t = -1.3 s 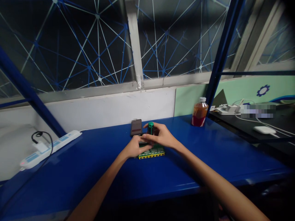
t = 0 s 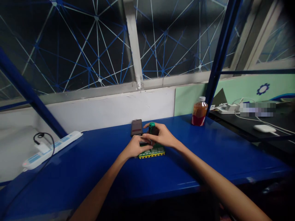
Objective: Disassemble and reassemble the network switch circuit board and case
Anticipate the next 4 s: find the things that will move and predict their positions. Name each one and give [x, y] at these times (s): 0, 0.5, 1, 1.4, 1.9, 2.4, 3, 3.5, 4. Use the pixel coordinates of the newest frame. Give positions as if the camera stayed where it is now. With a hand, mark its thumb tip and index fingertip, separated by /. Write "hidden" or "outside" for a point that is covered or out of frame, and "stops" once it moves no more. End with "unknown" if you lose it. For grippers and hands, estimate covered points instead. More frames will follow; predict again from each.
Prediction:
green and black screwdriver: [152, 130] [151, 130] [152, 130] [151, 130] [150, 131] [147, 130] [150, 126] [157, 120] [181, 106]
left hand: [152, 147]/[153, 146] [152, 147]/[154, 147] [152, 148]/[153, 148] [152, 148]/[152, 149] [153, 148]/[153, 148] [154, 149]/[153, 149] [153, 150]/[154, 148] [153, 147]/[155, 146] [171, 140]/[173, 138]
right hand: [145, 136]/[144, 130] [144, 136]/[144, 133] [144, 136]/[144, 132] [144, 137]/[144, 132] [144, 137]/[144, 128] [144, 135]/[145, 131] [147, 129]/[149, 129] [154, 120]/[154, 119] [180, 103]/[180, 107]

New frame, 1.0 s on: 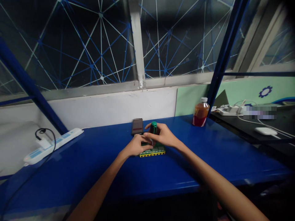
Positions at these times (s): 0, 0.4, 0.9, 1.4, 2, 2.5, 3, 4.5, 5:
green and black screwdriver: [154, 129] [153, 129] [152, 129] [149, 128] [152, 125] [159, 119] [183, 106] [141, 124] [140, 125]
left hand: [153, 146]/[154, 147] [153, 147]/[153, 147] [154, 147]/[154, 147] [155, 147]/[154, 147] [154, 148]/[155, 146] [154, 146]/[156, 144] [172, 139]/[174, 138] [142, 139]/[144, 138] [142, 139]/[143, 138]
right hand: [146, 134]/[146, 131] [146, 135]/[145, 130] [145, 135]/[145, 127] [145, 134]/[147, 129] [148, 128]/[151, 127] [156, 119]/[156, 118] [182, 102]/[182, 106] [137, 127]/[143, 128] [137, 129]/[143, 130]

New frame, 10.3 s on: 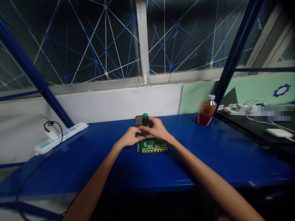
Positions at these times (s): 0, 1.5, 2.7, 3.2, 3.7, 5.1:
green and black screwdriver: [145, 121] hidden [174, 130] stops
left hand: [145, 138]/[147, 138] [152, 133]/[155, 134] [143, 145]/[143, 137] [149, 153]/[147, 140] [149, 154]/[147, 141] [145, 154]/[143, 142]
right hand: [141, 127]/[143, 125] [173, 111]/[179, 115] [171, 126]/[179, 129] [174, 119]/[182, 122] [165, 126]/[172, 128] [167, 154]/[164, 140]

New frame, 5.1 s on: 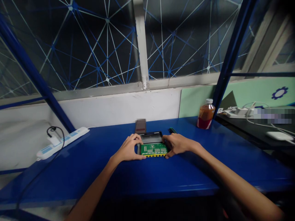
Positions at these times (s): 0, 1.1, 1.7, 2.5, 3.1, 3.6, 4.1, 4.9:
green circuit board with yellow ports: [154, 150] [151, 135] [151, 134] [151, 133] [151, 132] [150, 133] [149, 136] [151, 136]
left hand: [146, 159]/[144, 146] [143, 143]/[140, 132] [141, 143]/[141, 130] [141, 140]/[139, 126] [140, 138]/[140, 133] [139, 135]/[140, 133] [137, 133]/[139, 134] [140, 137]/[141, 136]
right hand: [167, 159]/[164, 144] [164, 141]/[161, 129] [165, 139]/[162, 127] [164, 138]/[162, 126] [162, 136]/[161, 128] [163, 132]/[163, 134] [163, 136]/[158, 129] [164, 132]/[161, 133]

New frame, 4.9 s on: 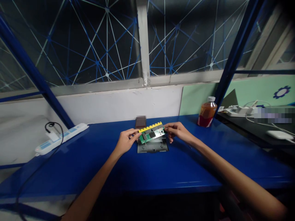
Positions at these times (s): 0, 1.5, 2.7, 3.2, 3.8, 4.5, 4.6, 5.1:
green circuit board with yellow ports: [152, 133] [152, 131] [154, 141] [154, 145] stops
left hand: [141, 134]/[142, 133] [144, 142]/[144, 127] [145, 140]/[140, 148] [146, 144]/[139, 152] [146, 145]/[139, 153] [144, 141]/[138, 149] stops
right hand: [165, 129]/[161, 130] [164, 125]/[162, 126] [161, 133]/[163, 134] [161, 139]/[163, 136] [162, 144]/[162, 137] [169, 128]/[170, 127] [172, 126]/[174, 125] [171, 131]/[174, 129]

